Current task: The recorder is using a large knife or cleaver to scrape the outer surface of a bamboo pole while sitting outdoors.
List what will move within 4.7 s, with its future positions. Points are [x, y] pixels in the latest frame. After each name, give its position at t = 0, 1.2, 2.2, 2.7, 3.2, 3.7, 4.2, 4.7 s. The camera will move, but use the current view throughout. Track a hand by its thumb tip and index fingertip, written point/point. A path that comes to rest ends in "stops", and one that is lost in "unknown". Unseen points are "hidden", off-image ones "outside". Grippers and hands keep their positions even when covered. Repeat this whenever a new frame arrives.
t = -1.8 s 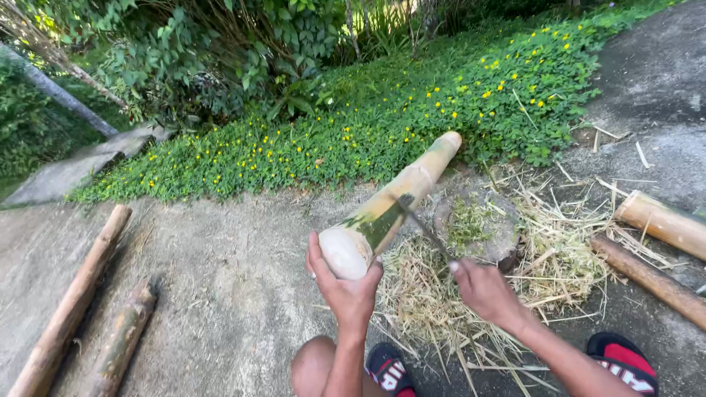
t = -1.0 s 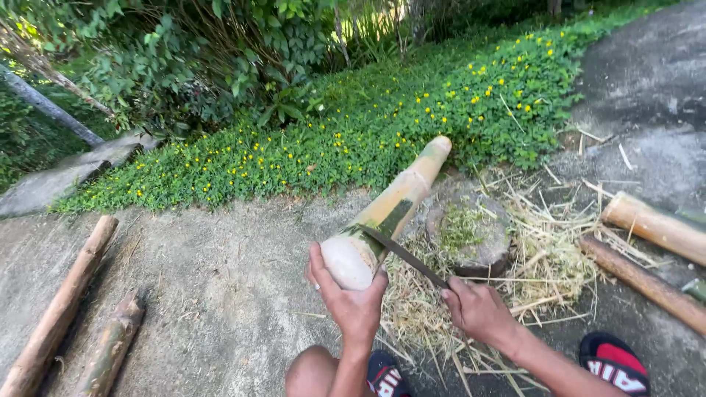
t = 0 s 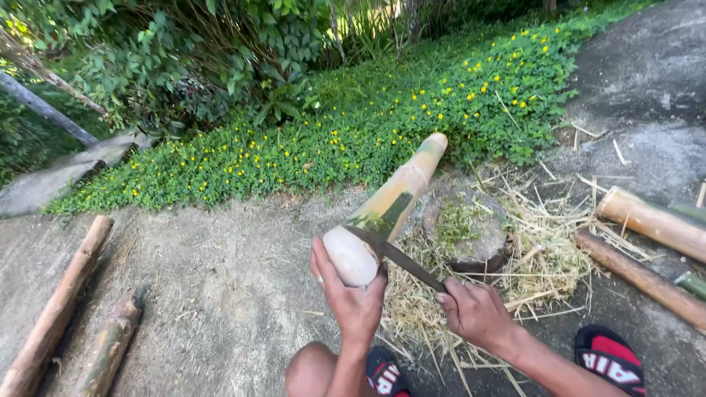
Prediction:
partly scraped bamboo pole with pale rounded end: [389, 206] [403, 211] [394, 203] [394, 212] [399, 210] [396, 207] [403, 210] [404, 210]
large dark-bladed knife: [402, 260] [405, 248] [403, 255] [428, 237] [413, 249] [402, 257] [414, 214] [418, 217]
left hand: [381, 268]/[312, 240] [404, 272]/[342, 245] [382, 267]/[319, 235] [388, 274]/[324, 244] [393, 272]/[330, 240] [390, 267]/[326, 240] [403, 275]/[340, 244] [406, 275]/[341, 246]
right hand: [441, 293]/[449, 293] [442, 284]/[450, 282] [443, 291]/[448, 294] [459, 273]/[461, 277] [446, 284]/[450, 289] [445, 292]/[448, 289] [446, 253]/[451, 265] [448, 251]/[453, 263]

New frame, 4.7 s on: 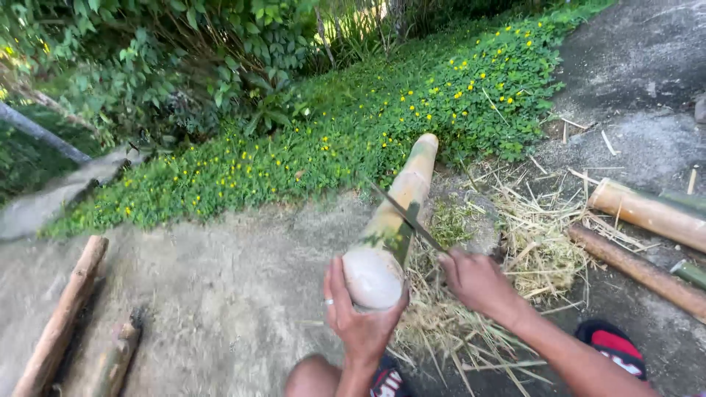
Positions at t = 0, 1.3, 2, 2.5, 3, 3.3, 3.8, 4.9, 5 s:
partly scraped bamboo pole with pale rounded end: [396, 217] [399, 215] [395, 207] [395, 207] [394, 211] [390, 208] stops
large dark-bladed knife: [411, 222] [388, 245] [397, 222] [396, 206] [398, 215] [398, 212] [407, 268] [402, 257] [403, 248]
left hand: [402, 283]/[334, 258] [402, 284]/[334, 258] [397, 272]/[332, 251] [396, 275]/[327, 254] [396, 277]/[329, 256] [392, 277]/[326, 255] [378, 267]/[309, 246] [376, 268]/[310, 247] [383, 271]/[313, 250]
right hand: [444, 254]/[450, 266] [433, 276]/[432, 264] [430, 250]/[429, 243] [422, 242]/[426, 241] [419, 244]/[423, 244] [423, 247]/[424, 238] [452, 305]/[455, 300] [450, 295]/[450, 290] [447, 285]/[451, 287]

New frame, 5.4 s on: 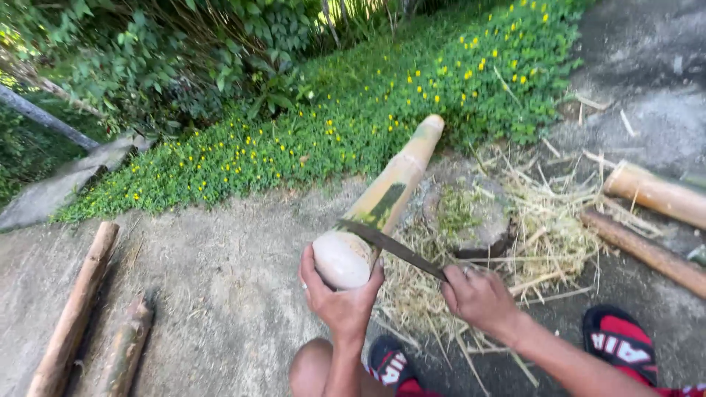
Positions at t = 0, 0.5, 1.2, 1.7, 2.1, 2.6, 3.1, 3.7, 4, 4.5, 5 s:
large dark-bladed knife: [398, 249] [401, 245] [400, 240] [405, 236] [409, 228] [409, 231] [409, 229] [415, 211] [414, 211] [417, 219] [398, 239]
right hand: [446, 281]/[452, 276] [449, 274]/[453, 271] [452, 265]/[454, 269] [453, 262]/[454, 262] [450, 262]/[455, 257] [452, 260]/[454, 254] [452, 257]/[455, 253] [453, 240]/[457, 240] [459, 243]/[460, 246] [447, 254]/[453, 249] [438, 273]/[444, 284]

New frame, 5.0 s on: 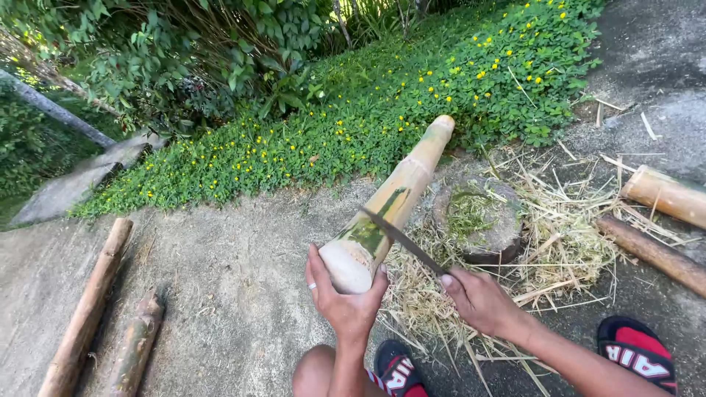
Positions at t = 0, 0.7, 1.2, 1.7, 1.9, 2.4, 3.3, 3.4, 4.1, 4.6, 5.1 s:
large dark-bladed knife: [406, 243] [394, 255] [381, 251] [396, 229] [402, 213] [400, 226] [404, 221] [412, 190] [417, 189] [410, 212] [400, 228]
right hand: [446, 279]/[452, 290] [435, 283]/[446, 292] [421, 276]/[432, 277] [430, 254]/[441, 273] [438, 237]/[446, 259] [434, 243]/[447, 263] [439, 238]/[445, 251] [443, 215]/[451, 228] [445, 217]/[448, 235] [436, 233]/[437, 244] [436, 246]/[444, 262]

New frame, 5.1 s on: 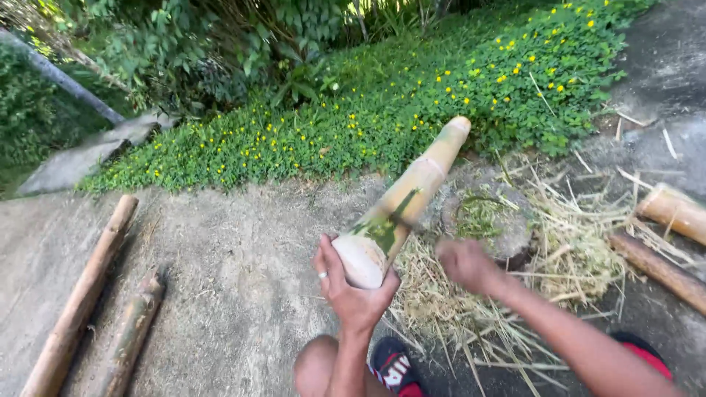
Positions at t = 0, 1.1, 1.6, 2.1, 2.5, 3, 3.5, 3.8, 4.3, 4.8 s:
large dark-bladed knife: [409, 224] [390, 236] [386, 236] [386, 235] [399, 223] [418, 208] [424, 200] [424, 183] [419, 205] [429, 205]
left hand: [386, 267]/[322, 236] [400, 272]/[330, 239] [393, 267]/[323, 239] [393, 270]/[325, 236] [397, 270]/[329, 239] [398, 269]/[330, 235] [398, 272]/[328, 239] [396, 267]/[327, 233] stops
right hand: [444, 245]/[451, 261] [430, 264]/[439, 266] [429, 259]/[440, 271] [428, 262]/[439, 269] [431, 249]/[441, 256] [444, 233]/[450, 246] [446, 218]/[456, 233] [452, 212]/[456, 229] [448, 231]/[459, 251] [453, 227]/[460, 248]

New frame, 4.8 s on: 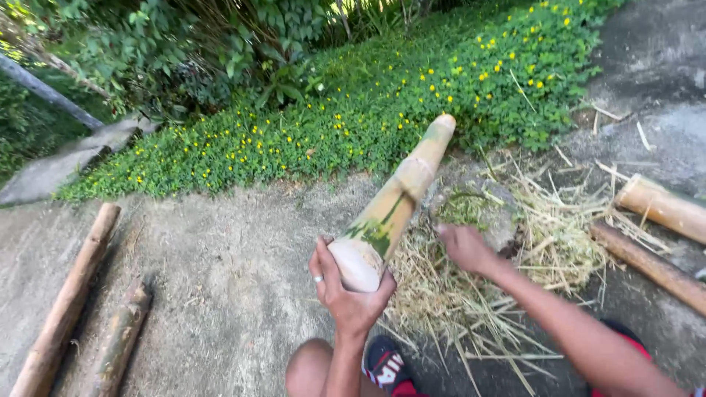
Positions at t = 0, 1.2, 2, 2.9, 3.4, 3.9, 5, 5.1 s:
large dark-bladed knife: [419, 206] [415, 206] [396, 227] [389, 235] [395, 233] [387, 239] [398, 228] [400, 225]
left hand: [384, 270]/[316, 238] [379, 272]/[308, 243] [379, 273]/[312, 240] [386, 276]/[323, 242] [399, 278]/[337, 245] [399, 279]/[333, 247] [401, 278]/[341, 243] [401, 279]/[343, 242]
right hand: [443, 228]/[450, 248] [438, 232]/[445, 251] [433, 249]/[438, 258] [430, 269]/[426, 254] [441, 258]/[440, 248] [429, 261]/[433, 256] [437, 252]/[440, 250] [440, 247]/[442, 246]

